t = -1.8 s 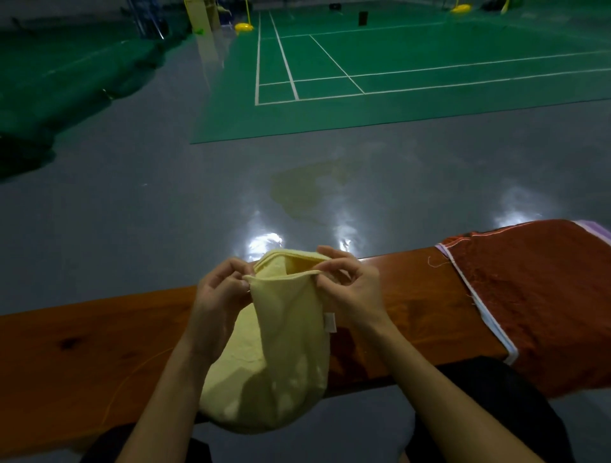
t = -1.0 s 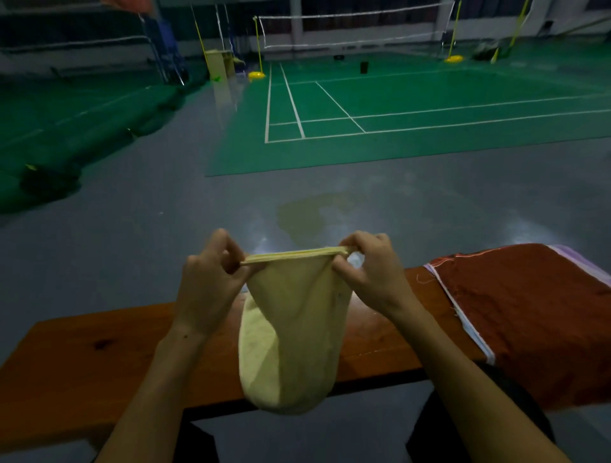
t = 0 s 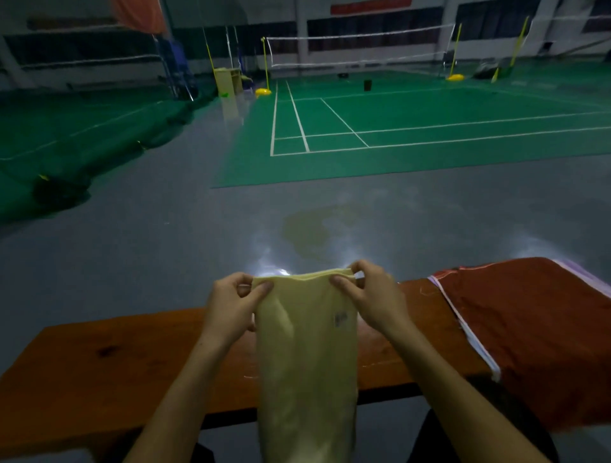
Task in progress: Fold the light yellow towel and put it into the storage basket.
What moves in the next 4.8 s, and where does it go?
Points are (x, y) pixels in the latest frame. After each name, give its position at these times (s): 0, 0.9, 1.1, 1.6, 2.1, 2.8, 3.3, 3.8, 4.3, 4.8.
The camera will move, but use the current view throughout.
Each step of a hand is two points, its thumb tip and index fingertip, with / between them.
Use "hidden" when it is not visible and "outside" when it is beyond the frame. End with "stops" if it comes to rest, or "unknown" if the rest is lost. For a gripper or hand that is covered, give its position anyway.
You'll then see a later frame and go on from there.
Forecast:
light yellow towel: (307, 363) (311, 334) (308, 335) (308, 335) (308, 339) (305, 332) (304, 323) (314, 351) (319, 354) (316, 348)
left hand: (268, 283)/(262, 290) (266, 288)/(266, 284) (285, 326)/(286, 325) (312, 356)/(300, 322) (299, 382)/(293, 361) (287, 382)/(281, 372) (274, 360)/(272, 352) (279, 357)/(281, 352) (292, 353)/(291, 341) (283, 311)/(284, 316)
right hand: (330, 273)/(346, 277) (342, 283)/(340, 273) (344, 314)/(340, 308) (315, 357)/(313, 332) (344, 368)/(342, 338) (336, 365)/(340, 351) (335, 353)/(340, 349) (343, 346)/(346, 357) (352, 317)/(341, 341) (343, 320)/(339, 318)

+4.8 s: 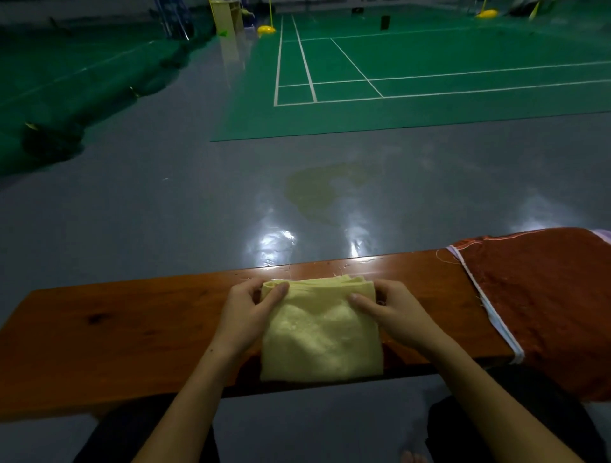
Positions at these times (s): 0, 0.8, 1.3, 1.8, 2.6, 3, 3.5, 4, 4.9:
light yellow towel: (321, 330) (312, 319) (310, 316) (310, 316) (309, 309) (308, 302) (309, 324) (309, 325) (309, 332)
left hand: (284, 285)/(285, 290) (270, 283)/(268, 292) (286, 296)/(276, 282) (291, 324)/(277, 289) (276, 357)/(285, 330) (271, 331)/(274, 320) (268, 313)/(266, 306) (267, 307)/(261, 293) (281, 314)/(263, 315)
right hand: (352, 297)/(348, 293) (340, 274)/(352, 285) (335, 288)/(337, 278) (330, 314)/(338, 280) (347, 347)/(335, 316) (351, 323)/(344, 307) (347, 308)/(355, 310) (344, 301)/(360, 296) (329, 323)/(335, 316)

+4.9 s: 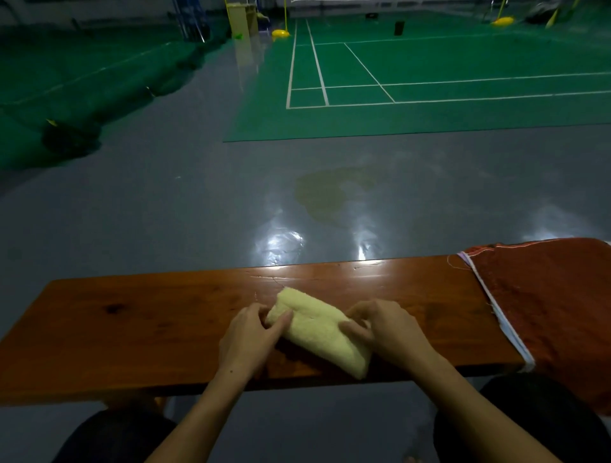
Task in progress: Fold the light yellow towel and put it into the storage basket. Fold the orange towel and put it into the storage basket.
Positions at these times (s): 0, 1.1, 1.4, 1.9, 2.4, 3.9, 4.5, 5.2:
light yellow towel: (319, 331) (279, 302) (197, 314) outside outside outside outside hidden
left hand: (293, 312)/(273, 313) (254, 275)/(240, 273) (163, 278)/(144, 277) outside outside outside outside (221, 300)/(228, 304)
right hand: (339, 323)/(344, 316) (304, 321)/(306, 305) (230, 327)/(236, 303) outside outside outside outside (296, 311)/(295, 310)

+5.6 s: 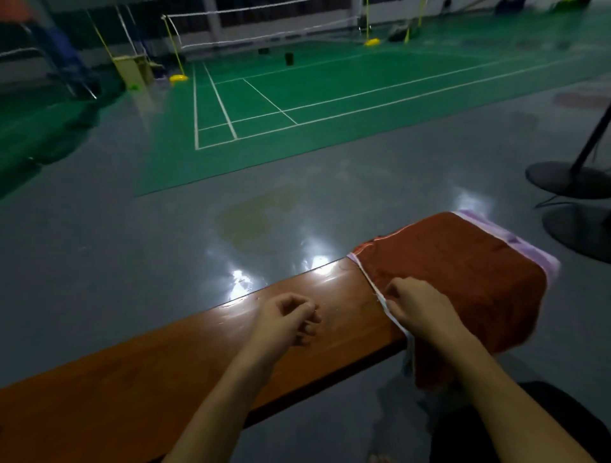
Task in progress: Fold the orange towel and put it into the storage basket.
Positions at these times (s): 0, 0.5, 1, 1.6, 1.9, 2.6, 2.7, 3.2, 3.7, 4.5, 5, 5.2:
orange towel with white trim: (456, 286) (454, 281) (459, 280) (463, 279) (459, 279) (340, 330) (317, 338) (242, 374) (238, 370) (241, 371) (235, 376) (227, 381)
left hand: (310, 305)/(315, 311) (381, 295)/(382, 304) (384, 282)/(387, 294) (397, 265)/(391, 280) (387, 264)/(382, 268) (252, 309)/(267, 292) (228, 327)/(246, 309) (150, 364)/(153, 351) (205, 355)/(192, 332) (174, 364)/(163, 372) (153, 376)/(151, 359) (136, 376)/(135, 356)
right hand: (386, 301)/(389, 295) (413, 301)/(417, 300) (400, 297)/(400, 302) (401, 279)/(398, 282) (388, 278)/(387, 279) (344, 327)/(346, 287) (320, 339)/(321, 297) (238, 370)/(249, 326) (245, 341)/(254, 307) (302, 327)/(311, 333) (296, 313)/(287, 298) (296, 311)/(289, 296)

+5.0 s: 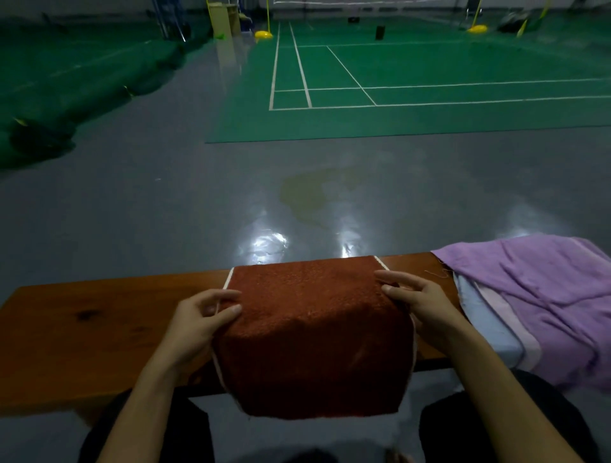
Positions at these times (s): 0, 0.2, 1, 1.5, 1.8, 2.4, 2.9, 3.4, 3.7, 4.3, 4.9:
orange towel with white trim: (313, 334) (309, 336) (312, 305) (300, 274) (298, 237) (313, 361) (305, 326) (296, 322) (296, 326) (296, 326) (288, 321)
left hand: (241, 310)/(240, 294) (230, 305)/(231, 287) (196, 211)/(195, 180) (169, 168)/(162, 134) (162, 139)/(159, 134) (123, 178)/(118, 185) (216, 259)/(208, 270) (222, 257)/(218, 263) (236, 273)/(227, 258) (273, 323)/(258, 293) (341, 298)/(344, 292)
right hand: (384, 293)/(377, 276) (388, 292)/(382, 275) (422, 207)/(414, 193) (408, 183)/(415, 160) (407, 162)/(426, 152) (489, 203)/(457, 212) (380, 250)/(385, 271) (350, 238)/(352, 252) (350, 257)/(354, 241) (354, 316)/(374, 290) (368, 317)/(378, 311)

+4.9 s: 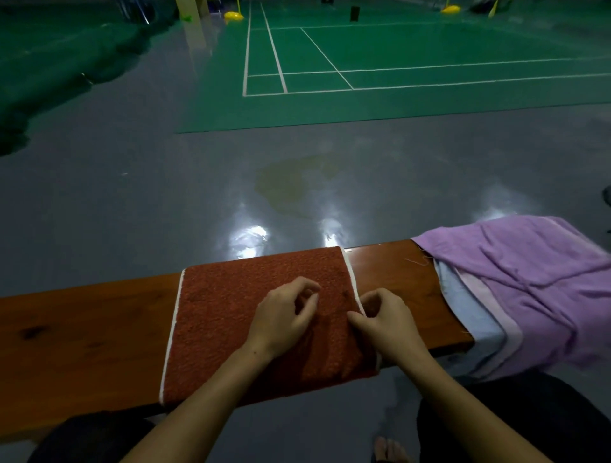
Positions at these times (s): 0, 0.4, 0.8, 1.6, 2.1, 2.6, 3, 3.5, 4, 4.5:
orange towel with white trim: (263, 325) (257, 322) (256, 330) (269, 334) (268, 329) (278, 325) (264, 296) (288, 309) (280, 329) (281, 330)
left hand: (317, 296)/(321, 289) (331, 297)/(341, 276) (310, 304)/(307, 289) (286, 283)/(273, 276) (258, 279)/(249, 274) (254, 284)/(239, 278) (221, 215)/(207, 195) (173, 182)/(184, 178) (232, 270)/(229, 272) (244, 254)/(243, 255)
right hand: (347, 313)/(358, 306) (325, 309)/(330, 298) (332, 321)/(330, 297) (334, 298)/(336, 293) (317, 277)/(316, 270) (326, 268)/(325, 256) (324, 214)/(327, 214) (361, 189)/(344, 187) (305, 258)/(320, 254) (319, 259)/(311, 248)

